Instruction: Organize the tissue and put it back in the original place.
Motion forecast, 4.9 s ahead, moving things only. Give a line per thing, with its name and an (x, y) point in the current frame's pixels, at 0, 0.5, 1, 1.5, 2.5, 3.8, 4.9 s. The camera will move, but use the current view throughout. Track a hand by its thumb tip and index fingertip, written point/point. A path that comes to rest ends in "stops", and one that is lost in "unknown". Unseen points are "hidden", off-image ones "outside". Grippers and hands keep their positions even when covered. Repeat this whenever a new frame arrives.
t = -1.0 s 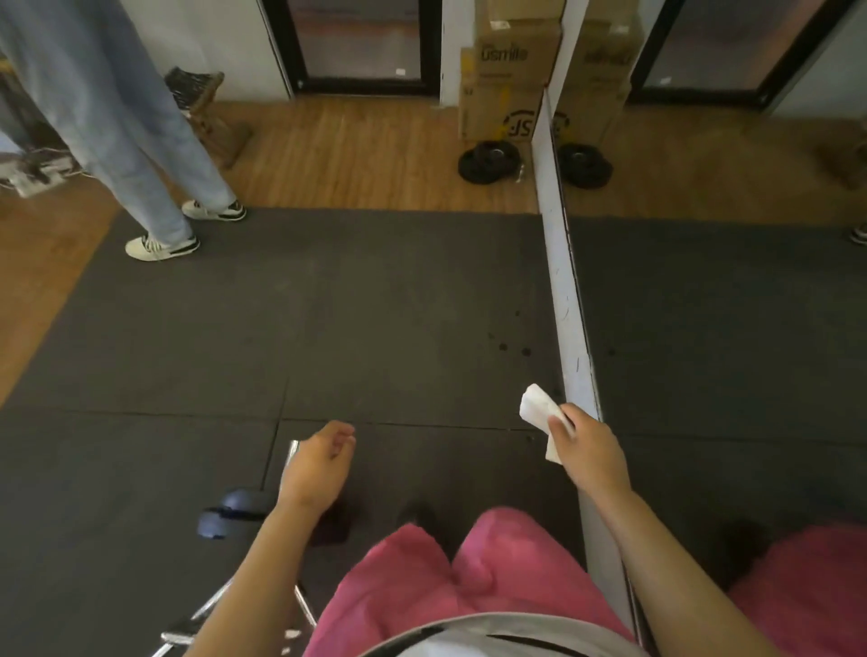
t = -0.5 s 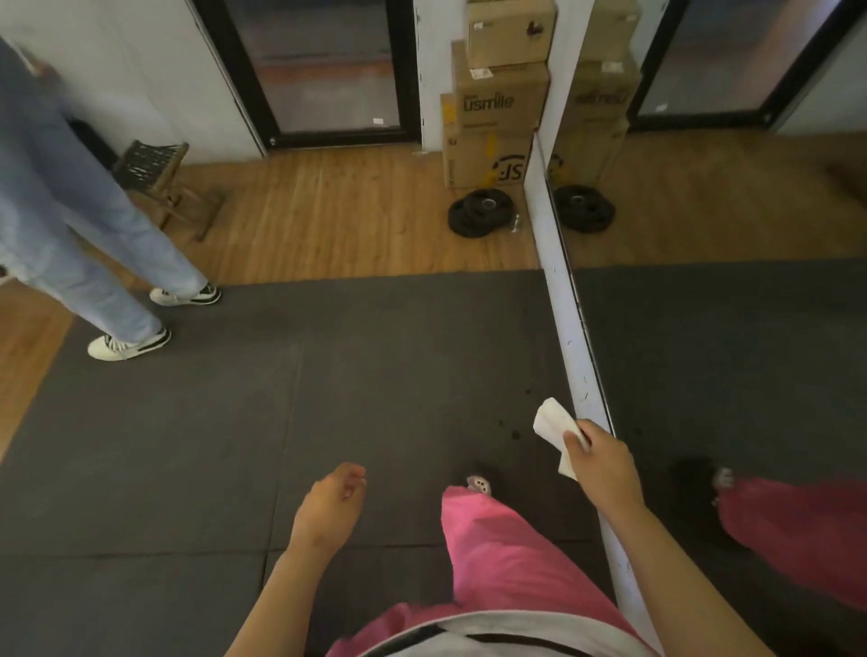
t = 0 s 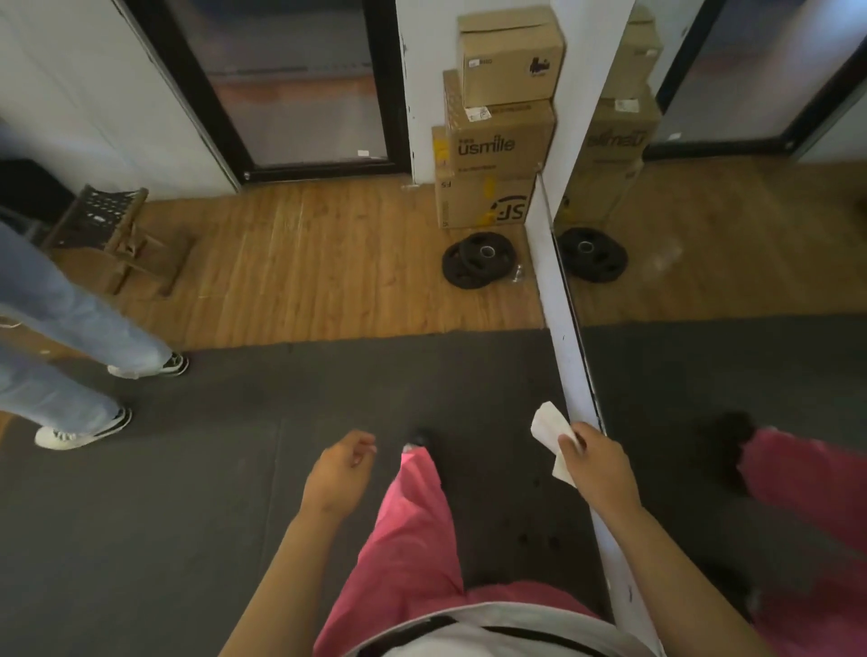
white paper tissue: (555, 435) (512, 232) (527, 107) outside outside outside outside
left hand: (368, 454)/(374, 445) (366, 244)/(370, 245) (440, 123)/(440, 128) outside outside outside outside
right hand: (563, 436)/(567, 436) (518, 230)/(522, 239) (533, 103)/(535, 111) outside outside outside outside

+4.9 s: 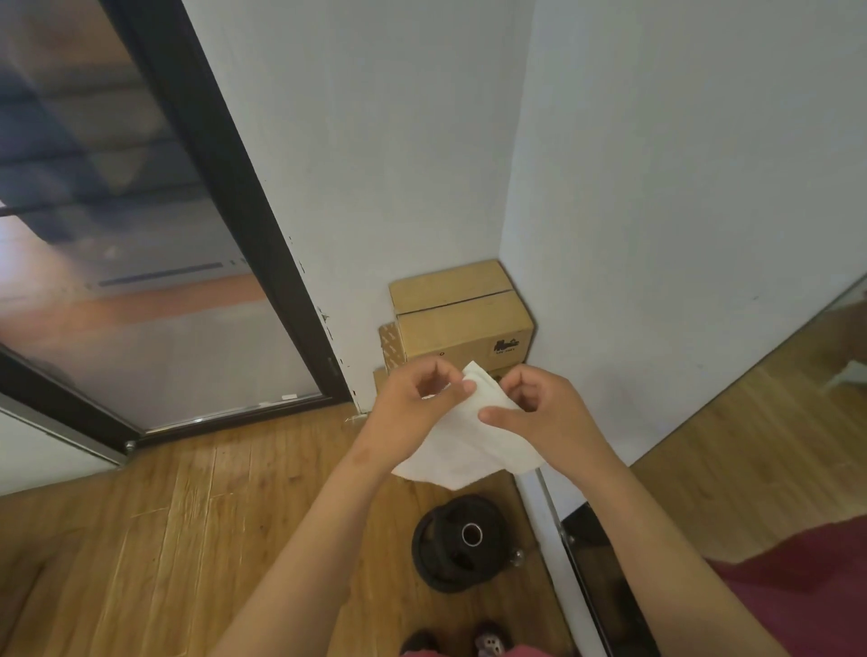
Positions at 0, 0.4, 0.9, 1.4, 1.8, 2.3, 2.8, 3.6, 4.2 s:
white paper tissue: (465, 436) (460, 425) (473, 418) (474, 416) (470, 431) (471, 426) (470, 446) (468, 441) (464, 538)
left hand: (471, 381)/(463, 393) (453, 363)/(448, 375) (427, 348)/(430, 362) (415, 367)/(428, 371) (442, 412)/(447, 398) (420, 414)/(435, 401) (446, 426)/(435, 407) (458, 449)/(456, 426) (447, 546)/(444, 532)
right hand: (477, 413)/(492, 402) (479, 420)/(484, 414) (471, 413)/(470, 384) (505, 399)/(490, 391) (506, 425)/(500, 390) (518, 417)/(501, 405) (501, 436)/(503, 408) (486, 455)/(485, 438) (484, 552)/(483, 538)

